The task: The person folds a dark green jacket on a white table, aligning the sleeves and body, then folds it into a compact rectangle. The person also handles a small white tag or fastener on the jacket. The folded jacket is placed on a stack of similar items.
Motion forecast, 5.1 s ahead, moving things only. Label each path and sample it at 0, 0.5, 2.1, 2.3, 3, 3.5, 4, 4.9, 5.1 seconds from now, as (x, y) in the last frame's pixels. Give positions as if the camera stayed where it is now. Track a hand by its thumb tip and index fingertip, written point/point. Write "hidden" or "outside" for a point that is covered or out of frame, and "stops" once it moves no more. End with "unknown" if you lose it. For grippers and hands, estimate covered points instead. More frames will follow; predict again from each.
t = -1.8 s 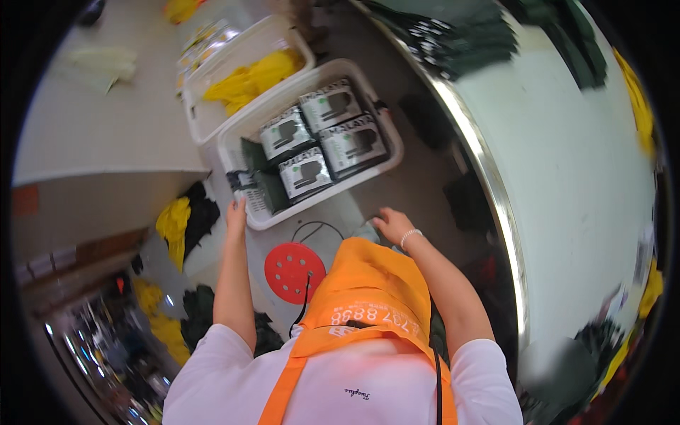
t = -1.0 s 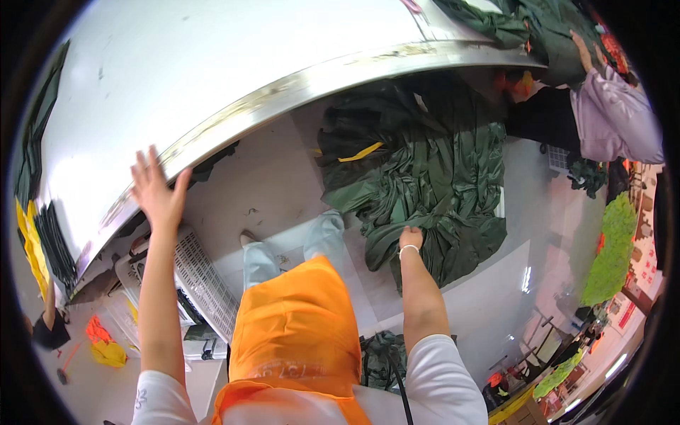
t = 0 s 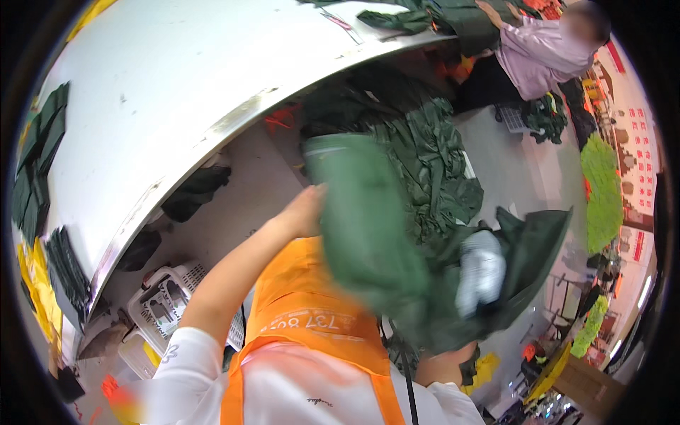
dark green jacket: (425, 266) (241, 343) (166, 115) (156, 104) (139, 108) (145, 120) (138, 112) (145, 105) (139, 109)
left hand: (337, 221)/(343, 178) (271, 295)/(289, 280) (94, 133)/(93, 134) (102, 127)/(103, 127) (97, 105)/(93, 112) (147, 146)/(138, 156) (130, 128)/(139, 127) (94, 138)/(93, 138) (114, 114)/(108, 112)
right hand: (456, 319)/(448, 287) (267, 325)/(254, 304) (211, 24)/(217, 23) (202, 13)/(204, 14) (191, 20)/(197, 14) (183, 52)/(180, 63) (153, 90)/(155, 90) (196, 60)/(197, 60) (197, 40)/(210, 42)

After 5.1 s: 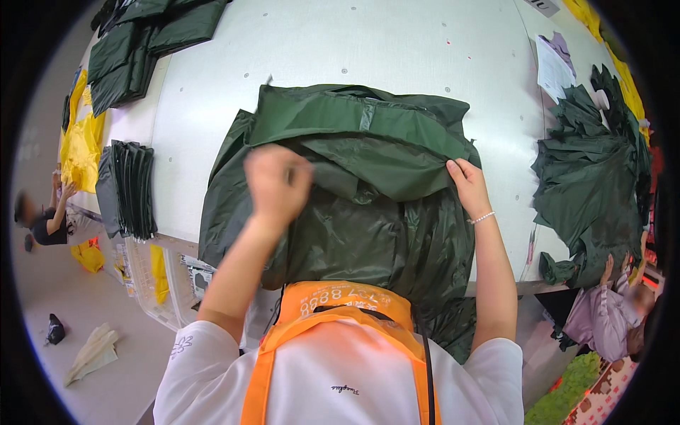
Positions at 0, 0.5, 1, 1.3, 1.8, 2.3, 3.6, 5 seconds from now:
dark green jacket: (345, 197) (328, 195) (322, 192) (340, 195) (347, 199) (341, 189) (341, 189) (327, 193)
left hand: (309, 169)/(302, 160) (369, 197)/(365, 182) (359, 252)/(351, 244) (304, 155)/(292, 137) (292, 131)/(268, 142) (350, 209)/(352, 181) (359, 167)/(368, 170) (353, 177)/(357, 168)
right hand: (446, 165)/(452, 177) (436, 155)/(451, 168) (435, 147)/(440, 143) (352, 219)/(355, 200) (356, 252)/(357, 243) (368, 214)/(379, 186) (369, 205)/(374, 203) (366, 173)/(367, 157)

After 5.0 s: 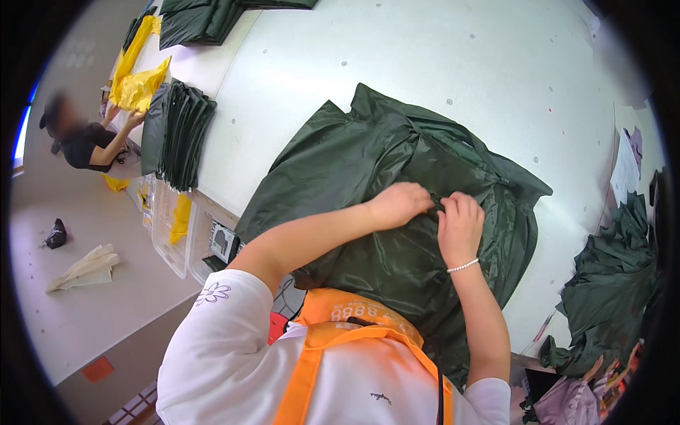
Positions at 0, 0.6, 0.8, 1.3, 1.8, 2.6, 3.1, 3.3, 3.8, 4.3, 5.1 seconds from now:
dark green jacket: (393, 218) (412, 219) (415, 217) (415, 217) (414, 212) (426, 215) (431, 224) (427, 223) (417, 221) (403, 227) (382, 250)
small thread snips: (543, 327) (543, 327) (543, 327) (543, 327) (543, 327) (543, 327) (543, 327) (543, 327) (541, 321) (503, 218) (409, 152)
left hand: (423, 212)/(430, 205) (433, 179)/(435, 172) (442, 177)/(445, 168) (452, 125)/(453, 117) (455, 152)/(469, 139) (505, 165)/(502, 156) (437, 117)/(429, 116) (402, 106)/(392, 100) (339, 115)/(339, 128) (366, 133)/(356, 128) (362, 160)/(370, 149)
right hand: (437, 215)/(445, 200) (445, 195)/(447, 184) (451, 177)/(451, 173) (459, 174)/(456, 164) (471, 140)/(477, 142) (509, 167)/(513, 164) (527, 181)/(531, 181) (532, 194)/(537, 189) (540, 326)/(544, 326) (498, 221)/(507, 214) (398, 144)/(402, 145)

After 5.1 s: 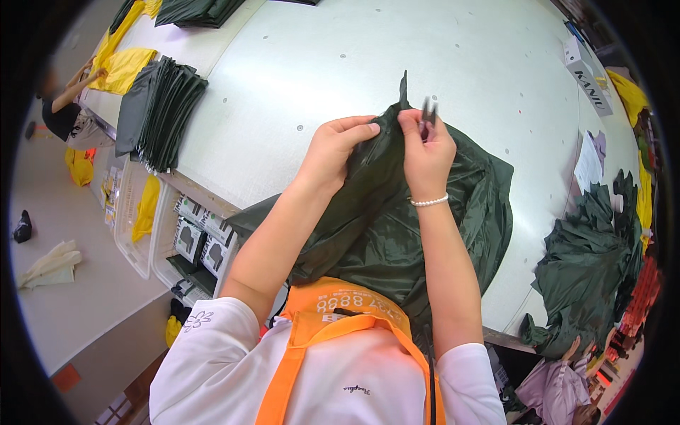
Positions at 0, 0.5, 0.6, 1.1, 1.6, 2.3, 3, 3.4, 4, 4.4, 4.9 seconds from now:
dark green jacket: (388, 212) (386, 211) (387, 211) (392, 219) (391, 220) (393, 228) (429, 215) (422, 212) (437, 219) (461, 228) (468, 228)
small thread snips: (428, 115) (402, 125) (402, 125) (408, 122) (425, 125) (417, 137) (506, 209) (513, 212) (527, 220) (545, 215) (541, 212)
left hand: (375, 128)/(379, 121) (372, 125)/(379, 120) (374, 126)/(379, 120) (386, 132)/(382, 125) (393, 132)/(387, 129) (396, 139)/(392, 135) (494, 165)/(499, 142) (501, 186)/(500, 179) (504, 186)/(501, 184) (520, 175)/(519, 177) (527, 179)/(532, 170)
right hand: (406, 118)/(407, 119) (392, 131)/(405, 123) (392, 130)/(404, 123) (402, 128)/(407, 122) (425, 136)/(435, 128) (416, 148)/(427, 141) (498, 211)/(500, 212) (499, 208)/(499, 210) (511, 211)/(508, 212) (526, 206)/(529, 203) (524, 205)/(529, 201)

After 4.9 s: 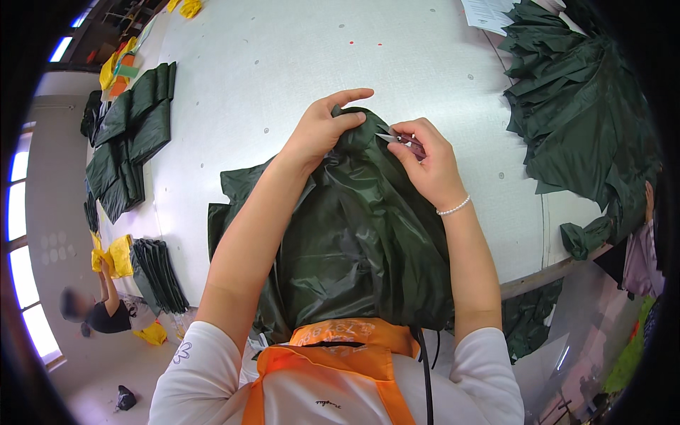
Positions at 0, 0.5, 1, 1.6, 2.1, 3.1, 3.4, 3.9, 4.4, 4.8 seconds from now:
dark green jacket: (340, 234) (338, 235) (346, 226) (302, 280) (312, 409) (275, 228) (318, 217) (303, 189) (312, 207) (309, 203)
small thread snips: (402, 139) (404, 137) (500, 161) (533, 208) (533, 208) (533, 208) (533, 208) (533, 208) (546, 202) (518, 177)
left hand: (362, 120)/(372, 97) (363, 122)/(374, 96) (329, 128)/(313, 109) (332, 267)/(339, 247) outside (124, 169)/(84, 171) (321, 289)/(295, 258) (260, 215)/(240, 189) (269, 296)/(275, 306) (287, 272)/(290, 273)
right hand: (392, 145)/(397, 133) (393, 142)/(396, 133) (495, 165)/(503, 159) (405, 206)/(386, 220) (354, 313)/(350, 307) (234, 3)/outside (375, 232)/(356, 198) (335, 188)/(338, 157) (543, 204)/(553, 198) (515, 183)/(520, 175)

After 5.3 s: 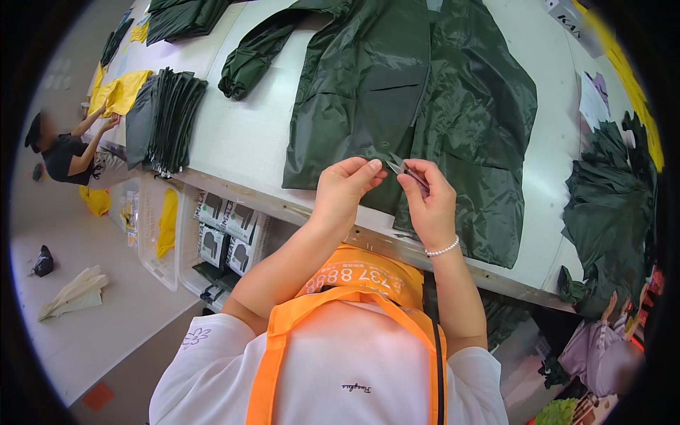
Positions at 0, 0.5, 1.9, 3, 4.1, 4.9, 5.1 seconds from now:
dark green jacket: (409, 112) (399, 99) (392, 93) (387, 94) (384, 87) (383, 93) (383, 93)
small thread snips: (407, 173) (388, 163) (375, 122) (367, 122) (357, 113) (404, 141) (440, 190)
left hand: (376, 162)/(380, 167) (363, 158)/(367, 163) (329, 123)/(325, 153) (326, 122)/(324, 153) (328, 93)/(321, 112) (353, 154)/(352, 133) (256, 95)/(235, 93)
right hand: (400, 177)/(408, 166) (384, 165)/(394, 157) (366, 128)/(373, 125) (351, 123)/(363, 115) (354, 118)/(367, 115) (395, 151)/(407, 140) (435, 196)/(443, 194)

